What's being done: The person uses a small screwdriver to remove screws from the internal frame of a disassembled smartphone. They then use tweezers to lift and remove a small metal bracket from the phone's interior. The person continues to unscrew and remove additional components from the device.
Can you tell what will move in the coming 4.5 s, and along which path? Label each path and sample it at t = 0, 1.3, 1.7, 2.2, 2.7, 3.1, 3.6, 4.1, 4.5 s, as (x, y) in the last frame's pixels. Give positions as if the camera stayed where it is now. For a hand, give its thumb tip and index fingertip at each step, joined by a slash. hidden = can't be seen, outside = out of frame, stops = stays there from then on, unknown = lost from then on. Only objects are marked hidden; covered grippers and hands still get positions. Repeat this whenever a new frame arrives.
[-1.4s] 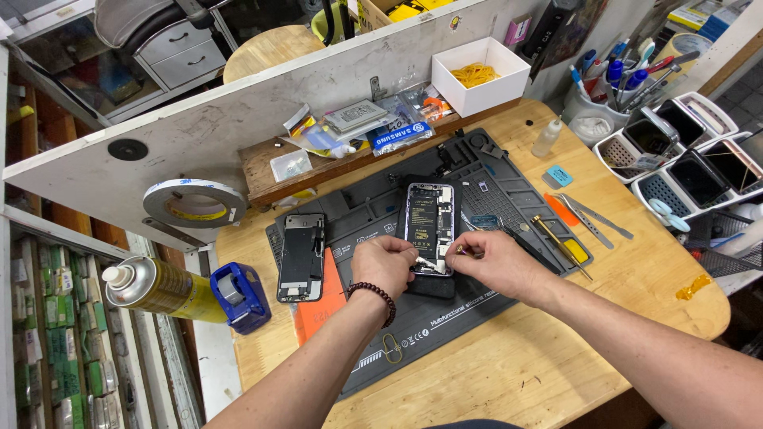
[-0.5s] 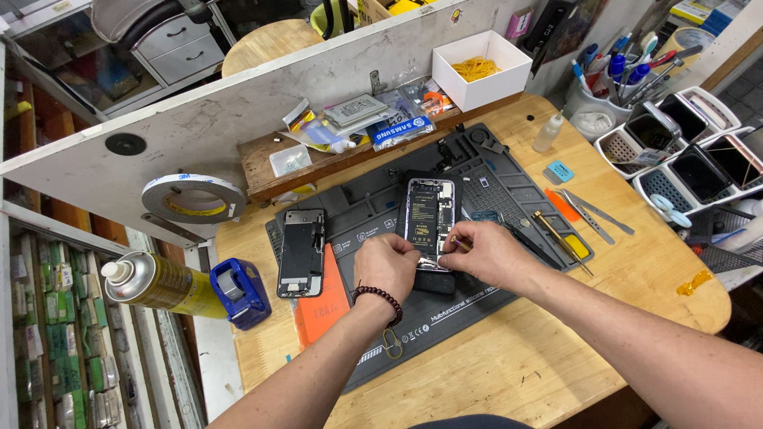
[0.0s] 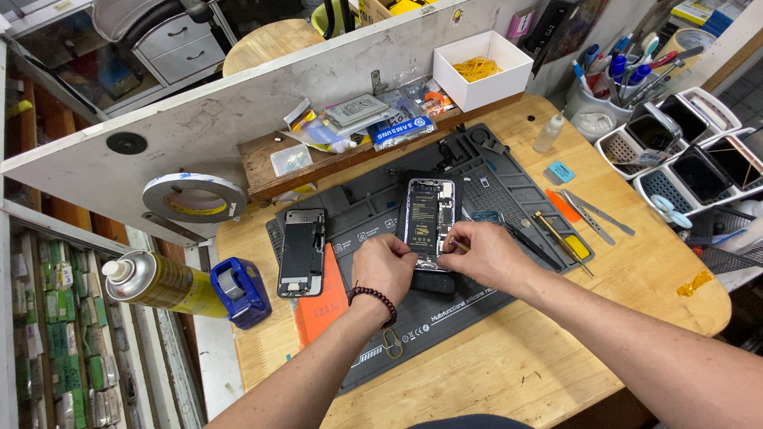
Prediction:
gold precision screwdriver with purple top: (459, 244) (459, 241) (458, 243) (457, 247) (560, 169) (563, 173) (566, 177) (554, 171) (554, 173)
left hand: (413, 256)/(407, 257) (427, 262)/(396, 249) (427, 258)/(395, 252) (427, 266)/(394, 251) (422, 270)/(389, 244) (419, 269)/(396, 250) (418, 266)/(412, 260) stops
right hand: (441, 262)/(451, 253) (442, 267)/(453, 254) (440, 266)/(452, 252) (439, 261)/(451, 250) (564, 157)/(561, 161) (558, 171)/(567, 166) (562, 170)/(570, 168) (550, 168)/(559, 165) (552, 165)/(560, 165)

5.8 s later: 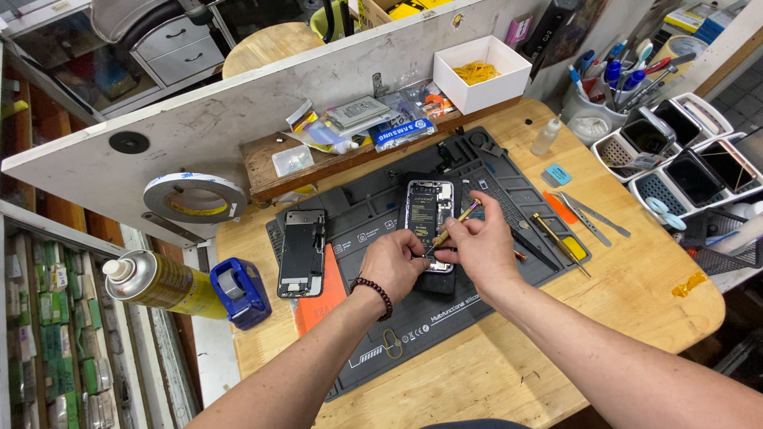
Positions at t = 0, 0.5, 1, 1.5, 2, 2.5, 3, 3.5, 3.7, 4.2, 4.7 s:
right hand: (449, 221)/(471, 194) (448, 221)/(470, 194) (441, 223)/(464, 189) (446, 216)/(460, 206) (448, 226)/(473, 197) stops

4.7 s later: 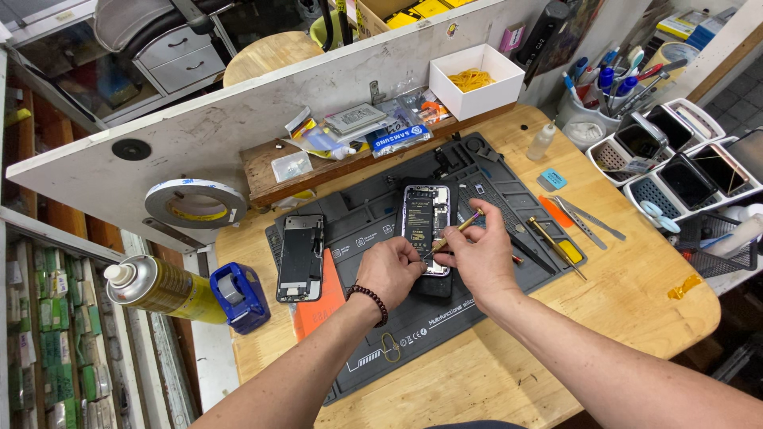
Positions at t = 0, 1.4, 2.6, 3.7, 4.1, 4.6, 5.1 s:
gold precision screwdriver with purple top: (454, 231) (450, 237) (437, 246) (430, 253) (493, 208) (554, 183) (541, 183)
left hand: (424, 267)/(414, 267) (427, 267)/(414, 262) (430, 265)/(415, 261) (431, 265)/(414, 260) (427, 264)/(414, 262) (420, 250)/(410, 253) (435, 239)/(426, 246)
right hand: (447, 230)/(469, 203) (445, 242)/(451, 205) (429, 259)/(433, 235) (437, 264)/(424, 233) (492, 205)/(509, 177) (552, 182)/(575, 162) (539, 180)/(560, 158)

